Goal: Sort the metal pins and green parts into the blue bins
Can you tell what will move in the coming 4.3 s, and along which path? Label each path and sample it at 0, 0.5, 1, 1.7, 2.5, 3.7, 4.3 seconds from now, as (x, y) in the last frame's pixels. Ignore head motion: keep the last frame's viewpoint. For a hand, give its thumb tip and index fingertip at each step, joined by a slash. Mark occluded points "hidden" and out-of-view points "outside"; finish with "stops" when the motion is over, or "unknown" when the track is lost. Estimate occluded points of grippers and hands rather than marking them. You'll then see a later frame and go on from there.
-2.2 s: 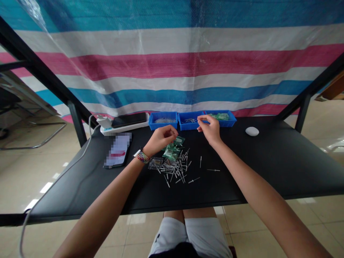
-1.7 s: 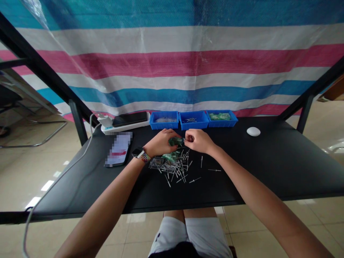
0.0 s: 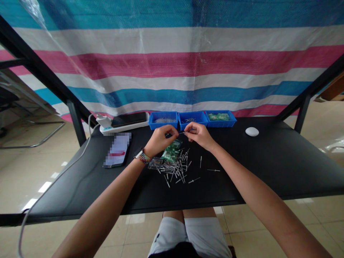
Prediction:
metal pin: (182, 133) (181, 132) (181, 132) (198, 120) hidden hidden hidden
metal pin: hidden hidden hidden (168, 133) (180, 133) (181, 130) (195, 122)
left hand: (178, 134)/(178, 136) (178, 133)/(176, 133) (178, 133)/(177, 136) (166, 137)/(166, 137) (177, 135)/(178, 135) (178, 132)/(177, 131) (176, 136)/(178, 135)
right hand: (183, 134)/(186, 132) (183, 132)/(187, 132) (184, 132)/(185, 130) (201, 122)/(197, 119) (182, 133)/(184, 132) (184, 130)/(187, 129) (199, 125)/(195, 124)

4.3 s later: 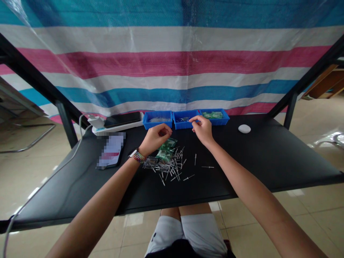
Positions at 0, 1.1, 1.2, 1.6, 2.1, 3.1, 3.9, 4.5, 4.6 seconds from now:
bag of green parts: (171, 143) (173, 131) (173, 131) (174, 124) (174, 127) (208, 115) (212, 115) stops
clear bag of small metal parts: (163, 165) (163, 165) (163, 165) (163, 165) (163, 165) (163, 165) (165, 166) (169, 156) (172, 147)
left hand: (171, 135)/(172, 134) (173, 133)/(172, 131) (174, 132)/(172, 130) (165, 121)/(167, 134) (171, 128)/(169, 129) (168, 127)/(168, 129) (167, 134)/(170, 135) stops
right hand: (193, 123)/(189, 123) (176, 130)/(177, 130) (175, 130)/(177, 130) (178, 126)/(178, 126) (183, 123)/(179, 120) (204, 116)/(205, 111) (166, 169)/(162, 167) (168, 156)/(169, 160) (170, 146)/(171, 150)

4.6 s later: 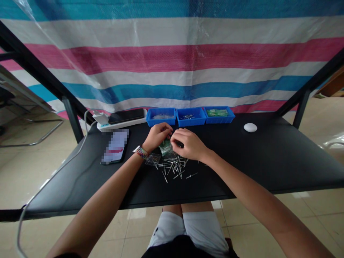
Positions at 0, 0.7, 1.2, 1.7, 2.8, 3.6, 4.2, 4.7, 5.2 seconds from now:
clear bag of small metal parts: (175, 144) (178, 126) (181, 134) (180, 133) (178, 135) (162, 117) stops
clear bag of small metal parts: hidden hidden hidden hidden hidden (170, 157) (170, 157) (176, 153) (181, 146)
left hand: (172, 131)/(173, 132) (177, 128)/(174, 129) (180, 136)/(177, 135) (177, 138)/(175, 133) (177, 136)/(174, 139) (160, 121)/(159, 120) (161, 127)/(163, 128) (163, 128)/(165, 130) (163, 129)/(165, 130)
right hand: (173, 143)/(174, 147) (181, 126)/(183, 125) (185, 132)/(185, 132) (184, 135)/(184, 135) (186, 136)/(181, 137) (181, 149)/(176, 152) (174, 163)/(169, 161) (179, 153)/(177, 153) (185, 147)/(180, 143)

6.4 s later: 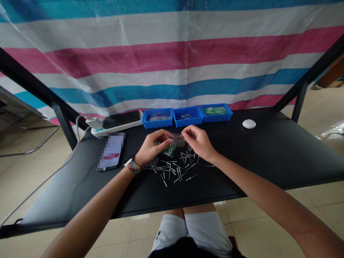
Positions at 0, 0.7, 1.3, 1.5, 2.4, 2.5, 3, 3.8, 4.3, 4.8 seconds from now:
clear bag of small metal parts: (178, 140) (174, 138) (173, 134) (173, 135) (172, 135) (171, 135) (159, 118) stops
bag of green parts: (169, 150) (169, 150) (169, 150) (169, 150) (169, 150) (169, 150) (169, 150) (164, 142) (168, 147) (174, 140)
left hand: (173, 140)/(173, 138) (171, 136)/(167, 145) (174, 139)/(173, 143) (174, 139)/(172, 141) (172, 137)/(173, 141) (172, 136)/(171, 140) (157, 125)/(159, 121) (161, 134)/(164, 134) (166, 139)/(169, 141) (173, 141)/(172, 143)
right hand: (182, 134)/(182, 136) (178, 138)/(178, 138) (181, 141)/(175, 137) (180, 140)/(178, 127) (178, 139)/(174, 137) (179, 140)/(173, 136) (176, 151)/(168, 153) (176, 152)/(170, 149) (177, 150)/(173, 151) (180, 137)/(176, 139)

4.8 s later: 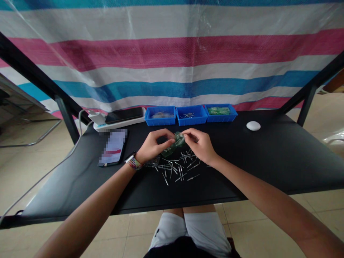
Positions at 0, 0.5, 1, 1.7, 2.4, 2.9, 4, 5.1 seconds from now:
bag of green parts: (178, 139) (180, 134) (179, 134) (179, 135) (183, 137) (181, 132) (220, 110) (219, 111)
left hand: (176, 140)/(175, 142) (178, 139)/(176, 138) (181, 144)/(176, 137) (181, 145)/(176, 138) (177, 137)/(178, 137) (177, 138)/(176, 134) (172, 136)/(173, 134) (169, 145)/(169, 140)
right hand: (184, 136)/(180, 138) (182, 136)/(183, 136) (179, 140)/(180, 137) (178, 145)/(180, 140) (190, 135)/(181, 134) (184, 134)/(184, 132) (226, 111)/(225, 110) unknown

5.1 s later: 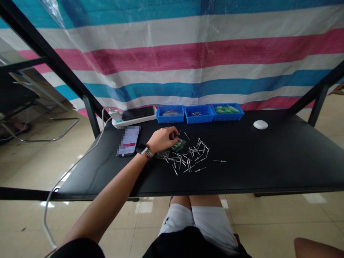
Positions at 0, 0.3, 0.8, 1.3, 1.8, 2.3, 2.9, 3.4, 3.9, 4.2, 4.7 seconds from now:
bag of green parts: (179, 145) (179, 145) (179, 145) (179, 145) (179, 145) (180, 139) (188, 126) (189, 126) (186, 125) (186, 126) (187, 128)
left hand: (177, 140)/(178, 136) (177, 140)/(178, 136) (178, 141)/(177, 138) (176, 139)/(177, 138) (175, 142)/(176, 140) (179, 132)/(176, 134) (183, 132)/(182, 129) (187, 137)/(183, 135) (188, 134)/(180, 136) (188, 134)/(180, 137) (180, 126)/(180, 145)

